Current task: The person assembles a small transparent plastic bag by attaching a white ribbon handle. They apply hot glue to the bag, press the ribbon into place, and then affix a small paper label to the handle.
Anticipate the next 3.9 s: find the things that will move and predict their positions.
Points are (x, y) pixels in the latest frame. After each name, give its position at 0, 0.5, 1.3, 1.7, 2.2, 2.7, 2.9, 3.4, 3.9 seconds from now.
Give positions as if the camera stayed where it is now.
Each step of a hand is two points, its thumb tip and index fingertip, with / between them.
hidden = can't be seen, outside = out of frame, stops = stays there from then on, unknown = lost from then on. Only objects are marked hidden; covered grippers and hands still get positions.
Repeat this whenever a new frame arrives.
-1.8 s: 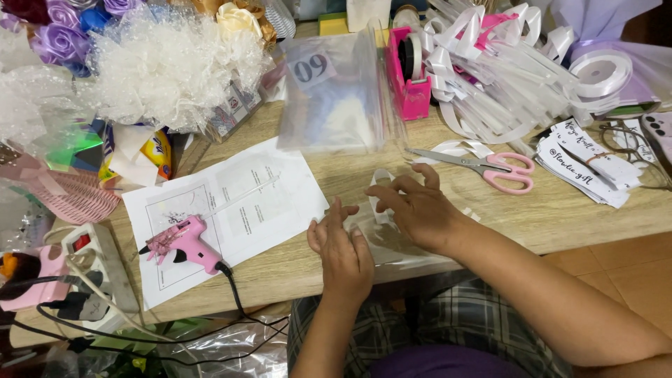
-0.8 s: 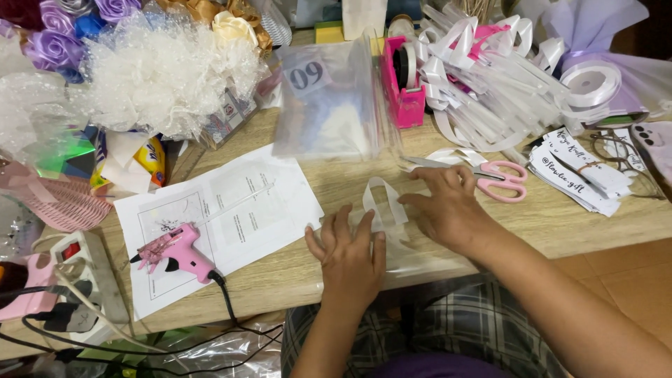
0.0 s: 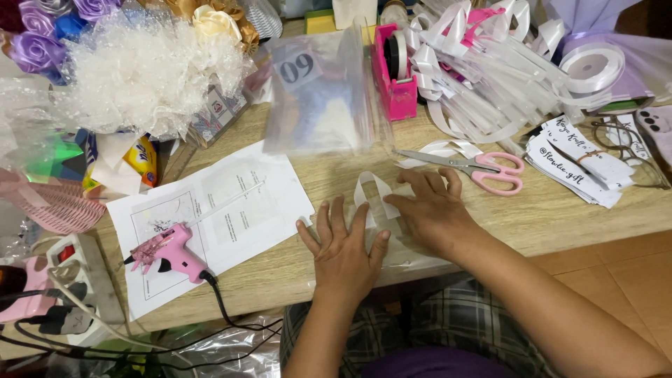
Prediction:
left hand: (389, 231)/(364, 208) (387, 239)/(363, 201) (379, 233)/(368, 200) (390, 236)/(368, 212) (396, 236)/(370, 213) (395, 237)/(370, 216) stops
right hand: (403, 209)/(391, 204) (412, 221)/(390, 187) (410, 217)/(387, 192) (406, 221)/(395, 213) (415, 208)/(400, 202) (414, 206)/(398, 200) (408, 203)/(399, 201) stops

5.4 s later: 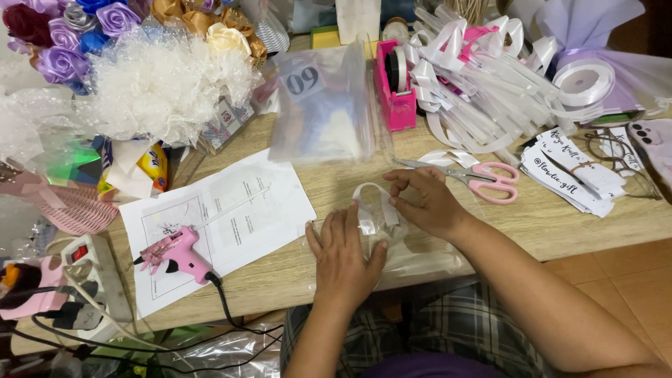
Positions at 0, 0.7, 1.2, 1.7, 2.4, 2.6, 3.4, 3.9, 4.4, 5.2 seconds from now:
white ribbon handle: (374, 201) (369, 198) (368, 202) (369, 219) (381, 222) (383, 222) (375, 199) stops
left hand: (383, 243)/(354, 205) (379, 246)/(357, 205) (380, 246)/(358, 207) (378, 247)/(361, 213) (377, 245)/(369, 220) (378, 244)/(369, 219) (388, 242)/(371, 216) (391, 242)/(369, 217) (385, 239)/(358, 205) (370, 234)/(345, 200)
right hand: (392, 200)/(386, 179) (388, 207)/(374, 182) (380, 207)/(366, 193) (378, 209)/(356, 205) (394, 238)/(386, 234) (395, 245)/(389, 235) (392, 254)/(392, 213) (387, 253)/(395, 214) (470, 196)/(477, 166) (540, 167)/(543, 147)

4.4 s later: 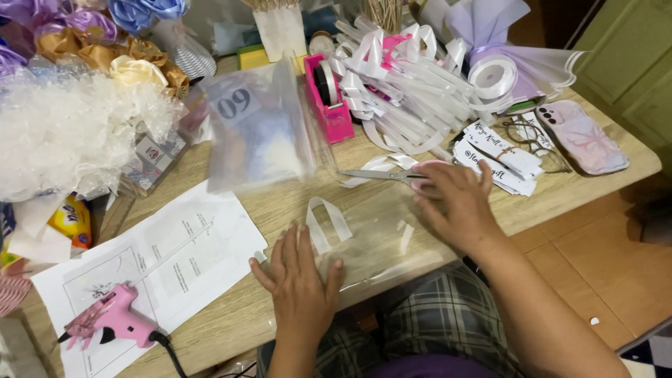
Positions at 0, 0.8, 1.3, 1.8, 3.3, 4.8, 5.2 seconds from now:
small white paper label with handwriting: (482, 167) (476, 165) (479, 162) (443, 171) (326, 242) (325, 241) (320, 238)
left hand: (337, 260)/(306, 230) (321, 260)/(291, 227) (322, 260)/(289, 229) (321, 262)/(302, 234) (321, 261)/(317, 255) (334, 262)/(324, 247) (363, 262)/(327, 237)
right hand: (411, 202)/(414, 172) (470, 162)/(470, 142) (472, 151)/(481, 149) (442, 171)/(427, 157) (345, 224)/(338, 215) (348, 241)/(343, 237) (356, 248)/(342, 235)

